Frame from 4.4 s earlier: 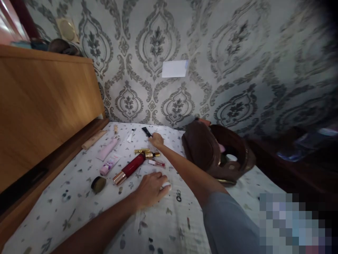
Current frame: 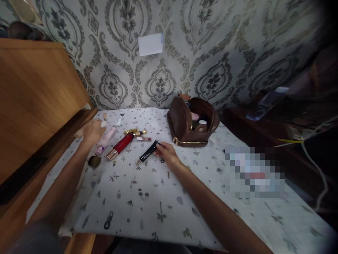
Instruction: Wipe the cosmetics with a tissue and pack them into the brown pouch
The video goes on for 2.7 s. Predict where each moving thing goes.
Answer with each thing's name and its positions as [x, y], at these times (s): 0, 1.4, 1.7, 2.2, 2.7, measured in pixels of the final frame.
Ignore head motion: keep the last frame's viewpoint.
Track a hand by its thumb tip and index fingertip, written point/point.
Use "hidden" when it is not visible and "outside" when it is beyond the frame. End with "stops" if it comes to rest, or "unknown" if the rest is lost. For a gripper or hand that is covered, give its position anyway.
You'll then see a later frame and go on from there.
white tissue: [104, 124] [135, 156] [132, 157] [130, 159] [130, 160]
pale pink tube with silver cap: [108, 135] [151, 146] [148, 151] stops
left hand: [105, 127]/[103, 126] [147, 153]/[141, 152] [146, 155]/[139, 154] stops
right hand: [153, 143]/[155, 147] [157, 148]/[159, 151] [156, 148]/[160, 151] [156, 149]/[163, 150] [157, 150]/[163, 151]

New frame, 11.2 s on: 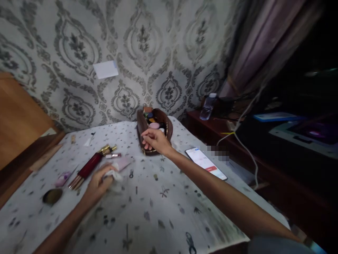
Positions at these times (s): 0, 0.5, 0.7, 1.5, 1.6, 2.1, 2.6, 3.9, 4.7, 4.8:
white tissue: [114, 176] [102, 170] [111, 172] [105, 179] [104, 179] [124, 175] [106, 179] [114, 185] [111, 194] [111, 195]
pale pink tube with silver cap: [117, 166] [109, 171] [115, 169] [117, 183] [117, 181] [114, 180] [112, 184] [125, 218] [130, 209] [128, 211]
left hand: [112, 173]/[115, 175] [101, 171]/[105, 167] [111, 178]/[112, 166] [103, 178]/[108, 178] [103, 179]/[107, 177] [124, 182]/[127, 181] [108, 178]/[109, 183] [122, 179]/[127, 177] [117, 183]/[126, 178] [116, 179]/[125, 182]
right hand: [142, 137]/[141, 136] [117, 176]/[115, 162] [117, 175]/[115, 161] [125, 190]/[124, 177] [128, 187]/[127, 181] [128, 186]/[129, 183] [119, 182]/[126, 177] [115, 189]/[117, 170] [121, 177]/[125, 167] [117, 182]/[120, 170]

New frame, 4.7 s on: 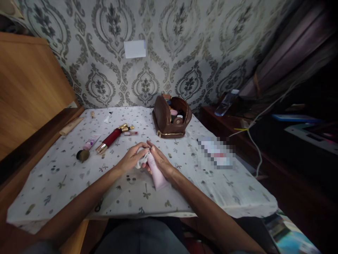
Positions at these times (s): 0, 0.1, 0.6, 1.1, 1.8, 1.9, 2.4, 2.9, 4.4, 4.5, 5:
white tissue: [142, 157] [141, 157] [148, 151] [153, 145] [137, 151] [129, 145] [140, 149] [133, 147] hidden hidden hidden
pale pink tube with silver cap: [155, 171] [155, 171] [155, 174] [158, 165] [148, 154] [142, 150] [143, 150] [138, 152] [134, 150] [133, 150] [139, 151]
left hand: [149, 148]/[152, 148] [148, 146]/[151, 151] [156, 136]/[155, 145] [154, 146]/[154, 144] [142, 157]/[138, 151] [131, 151]/[130, 145] [145, 154]/[147, 145] [131, 150]/[133, 148] [146, 158]/[152, 153] [147, 159]/[152, 154] [137, 146]/[138, 147]
right hand: [151, 145]/[147, 142] [148, 148]/[143, 143] [146, 151]/[140, 153] [161, 136]/[152, 144] [163, 137]/[159, 138] [156, 143]/[154, 141] [149, 156]/[151, 154] [146, 158]/[149, 157] [148, 158]/[149, 156] [148, 158]/[149, 156] [146, 156]/[147, 155]

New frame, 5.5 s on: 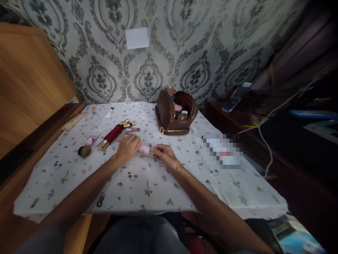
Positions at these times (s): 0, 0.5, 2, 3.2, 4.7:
white tissue: hidden [127, 141] hidden hidden [145, 116]
pale pink tube with silver cap: [143, 148] [139, 145] [136, 146] [143, 139] [151, 134]
left hand: [141, 141]/[140, 143] [129, 126]/[127, 138] [149, 147]/[148, 148] [136, 125]/[137, 128] [144, 120]/[146, 124]
right hand: [149, 148]/[152, 154] [148, 149]/[150, 150] [147, 153]/[150, 153] [154, 142]/[155, 147] [155, 144]/[151, 144]

